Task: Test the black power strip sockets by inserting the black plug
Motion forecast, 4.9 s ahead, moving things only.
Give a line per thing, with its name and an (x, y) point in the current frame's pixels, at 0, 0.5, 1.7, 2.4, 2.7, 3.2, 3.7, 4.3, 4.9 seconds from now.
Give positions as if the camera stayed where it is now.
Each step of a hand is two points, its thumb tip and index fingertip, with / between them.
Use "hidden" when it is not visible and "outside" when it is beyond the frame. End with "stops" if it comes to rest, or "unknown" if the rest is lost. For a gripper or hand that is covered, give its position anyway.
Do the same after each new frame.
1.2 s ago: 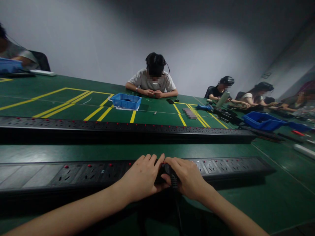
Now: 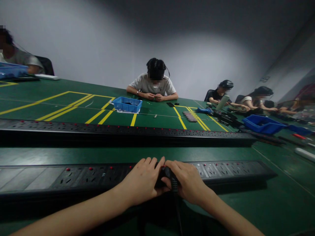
black plug with cord: (168, 173) (168, 173) (168, 174) (168, 173) (168, 174) (168, 173) (167, 172) (200, 151) (155, 167)
left hand: (166, 186)/(166, 159) (166, 185)/(166, 159) (166, 186)/(166, 158) (166, 187)/(165, 159) (167, 186)/(165, 158) (167, 187)/(165, 158) (167, 187)/(165, 158) (156, 190)/(156, 154) (150, 190)/(146, 161)
right hand: (165, 178)/(165, 170) (166, 178)/(165, 169) (165, 178)/(164, 168) (166, 178)/(164, 167) (165, 178)/(163, 165) (165, 178)/(163, 165) (166, 175)/(166, 165) (200, 145)/(194, 141) (147, 157)/(154, 160)

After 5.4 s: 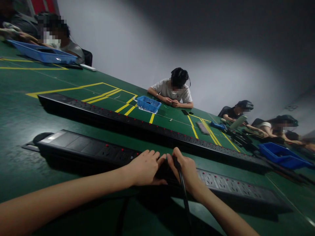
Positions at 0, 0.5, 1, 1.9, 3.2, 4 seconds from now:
black plug with cord: (174, 163) (169, 172) (178, 175) (190, 181) stops
left hand: (167, 182)/(164, 159) (167, 180)/(167, 156) (178, 189)/(173, 162) (191, 193)/(188, 163) stops
right hand: (169, 156)/(172, 158) (167, 168)/(167, 164) (176, 173)/(175, 171) (188, 181)/(185, 175) stops

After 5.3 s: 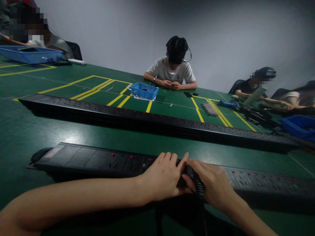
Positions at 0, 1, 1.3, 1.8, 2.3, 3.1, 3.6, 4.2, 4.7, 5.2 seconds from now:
black plug with cord: (191, 173) (191, 173) (191, 173) (191, 173) (191, 173) (191, 172) (190, 171) (187, 170) (187, 171) (252, 153)
right hand: (187, 174)/(183, 162) (188, 174)/(184, 163) (188, 174)/(184, 163) (188, 174)/(184, 164) (188, 175)/(184, 164) (188, 176)/(186, 163) (189, 175)/(186, 163) (189, 173)/(186, 163) (189, 172)/(184, 165) (250, 157)/(246, 135)

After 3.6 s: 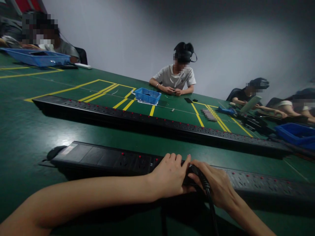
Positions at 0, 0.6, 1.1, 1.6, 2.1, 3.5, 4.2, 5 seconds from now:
black plug with cord: (194, 170) (191, 169) (191, 170) (248, 151) (173, 168) (178, 170) stops
left hand: (197, 188)/(190, 155) (197, 187)/(189, 155) (198, 186)/(188, 155) (197, 190)/(187, 155) (169, 184)/(168, 154) (169, 178)/(177, 155) stops
right hand: (193, 174)/(190, 163) (194, 172)/(191, 163) (193, 172)/(189, 165) (247, 155)/(243, 137) (175, 165)/(178, 163) (176, 173)/(174, 166) stops

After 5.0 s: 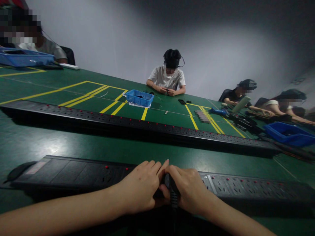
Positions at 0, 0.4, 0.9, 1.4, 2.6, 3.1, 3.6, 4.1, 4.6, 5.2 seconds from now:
black plug with cord: (169, 182) (169, 181) (169, 181) (169, 181) (191, 165) (215, 145) (148, 173) (148, 180) stops
left hand: (162, 190)/(170, 162) (162, 190)/(170, 163) (162, 190)/(170, 163) (162, 191)/(170, 163) (168, 199)/(170, 163) (163, 209)/(168, 160) (142, 202)/(148, 164) (141, 200)/(148, 163) (141, 198)/(150, 161) (137, 192)/(151, 161)
right hand: (166, 185)/(165, 176) (165, 185)/(165, 176) (166, 185)/(164, 176) (165, 185)/(165, 176) (178, 169)/(177, 165) (220, 133)/(214, 140) (146, 167)/(152, 164) (144, 179)/(151, 173) (145, 187)/(149, 179) (140, 190)/(149, 177)

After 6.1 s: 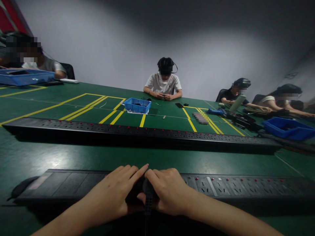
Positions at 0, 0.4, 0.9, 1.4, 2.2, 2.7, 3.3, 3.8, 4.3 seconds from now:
left hand: (137, 198)/(149, 168) (137, 198)/(149, 168) (137, 198)/(149, 167) (138, 202)/(149, 167) (138, 195)/(149, 164) (142, 210)/(149, 171) (140, 204)/(148, 171) stops
right hand: (140, 197)/(147, 181) (141, 198)/(147, 182) (143, 196)/(148, 183) (144, 195)/(146, 181) (144, 188)/(145, 176) (147, 191)/(146, 180) stops

